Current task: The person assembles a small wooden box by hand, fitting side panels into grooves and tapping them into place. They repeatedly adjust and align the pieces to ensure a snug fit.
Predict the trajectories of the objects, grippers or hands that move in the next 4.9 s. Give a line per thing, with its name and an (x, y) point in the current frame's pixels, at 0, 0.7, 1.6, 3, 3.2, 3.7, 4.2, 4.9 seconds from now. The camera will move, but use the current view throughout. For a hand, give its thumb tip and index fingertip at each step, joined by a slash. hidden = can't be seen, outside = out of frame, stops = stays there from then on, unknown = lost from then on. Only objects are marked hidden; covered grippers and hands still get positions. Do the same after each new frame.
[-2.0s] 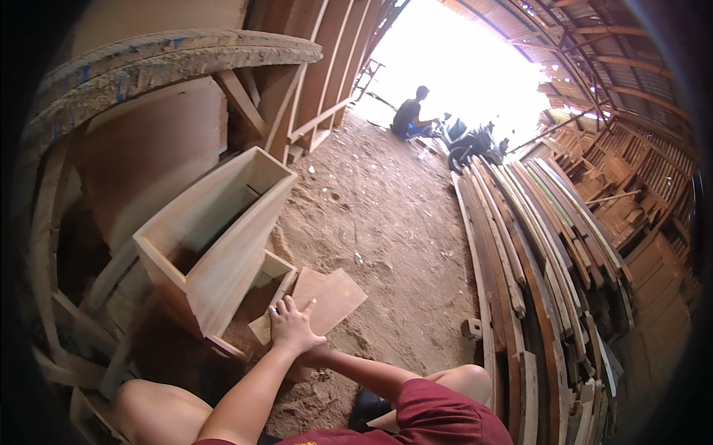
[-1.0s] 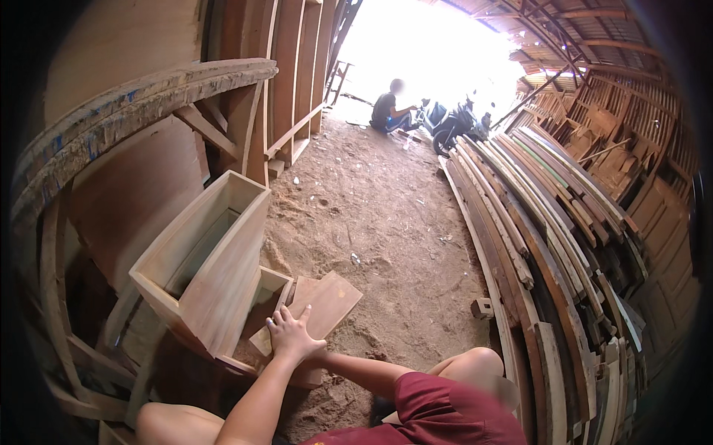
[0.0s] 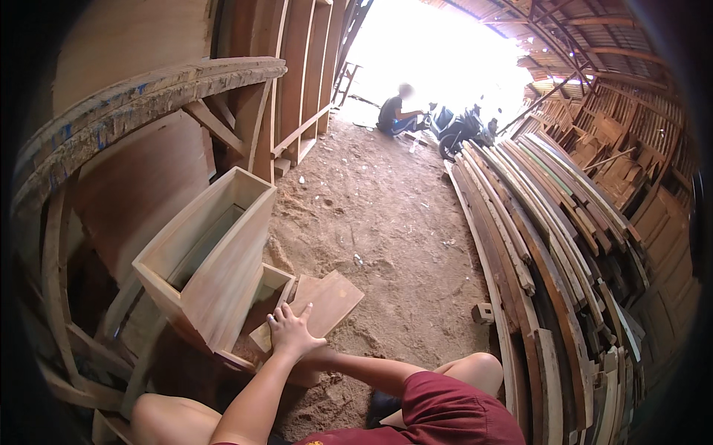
small wooden drawer box: (317, 311) (316, 313) (339, 314) (314, 316) (313, 317) (314, 318) (322, 316) (314, 318)

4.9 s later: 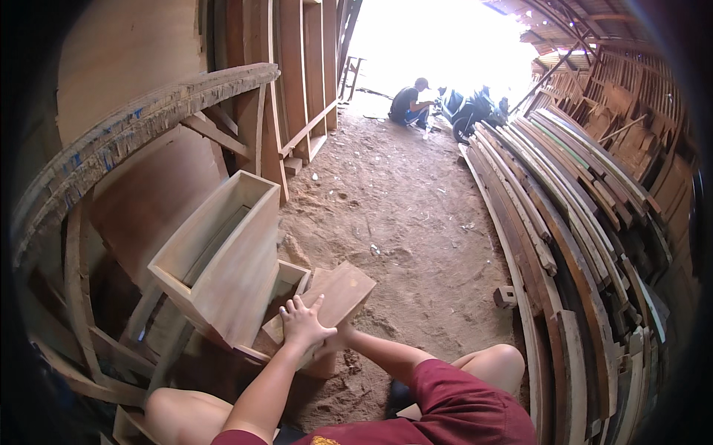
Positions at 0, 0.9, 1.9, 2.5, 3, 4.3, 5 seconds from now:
small wooden drawer box: (325, 308) (323, 308) (320, 309) (329, 313) (315, 318) (317, 308) (311, 309)
left hand: (333, 332)/(319, 297) (333, 330)/(319, 295) (330, 335)/(316, 296) (316, 343)/(318, 302) (313, 325)/(313, 289) (311, 322)/(311, 286) (307, 319)/(306, 285)
right hand: (313, 357)/(304, 329) (304, 359)/(289, 332) (318, 362)/(313, 339) (340, 358)/(339, 329) (325, 357)/(336, 318) (324, 345)/(333, 305) (325, 357)/(325, 312)

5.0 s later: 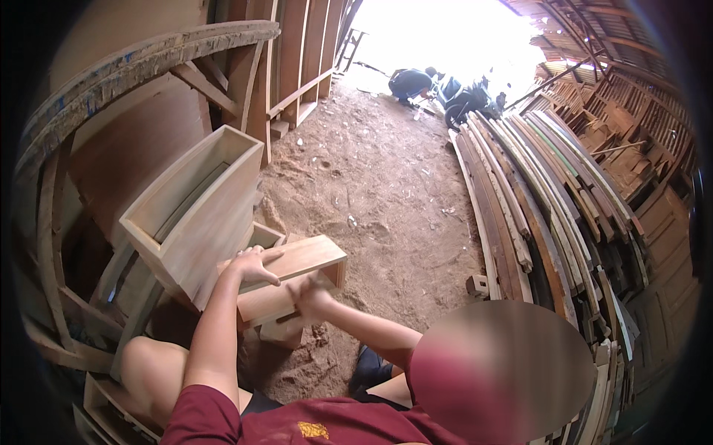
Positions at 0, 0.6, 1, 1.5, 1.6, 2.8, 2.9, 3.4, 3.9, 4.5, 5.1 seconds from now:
small piece of sandpaper: (309, 285) (318, 289) (331, 278) (320, 291) (333, 278) (320, 288) (320, 290) (316, 294) (313, 292) (335, 286) (316, 298)
right hand: (296, 328)/(299, 281) (317, 333)/(308, 284) (326, 328)/(314, 279) (319, 345)/(303, 295) (328, 331)/(319, 281) (319, 334)/(305, 285) (318, 335)/(304, 288) (318, 334)/(305, 285) (310, 332)/(296, 286) (344, 296)/(331, 282) (339, 307)/(322, 292)

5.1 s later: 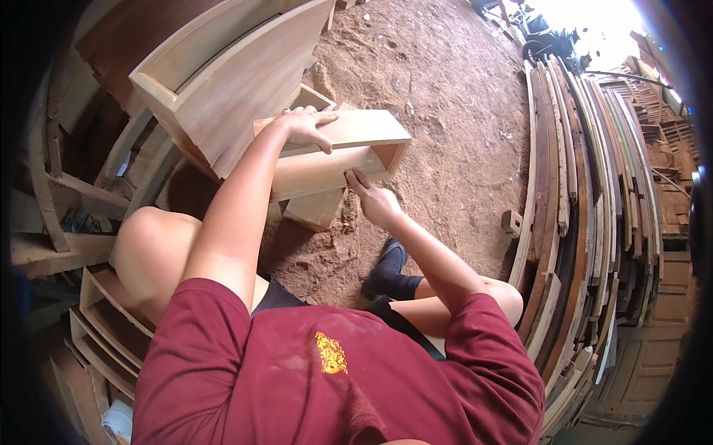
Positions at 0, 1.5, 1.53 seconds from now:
small wooden drawer box: (332, 149) (339, 160) (343, 161)
left hand: (326, 153)/(337, 114) (327, 190)/(344, 146) (331, 191)/(348, 147)
right hand: (378, 193)/(364, 172) (339, 220)/(346, 171) (347, 217)/(355, 170)

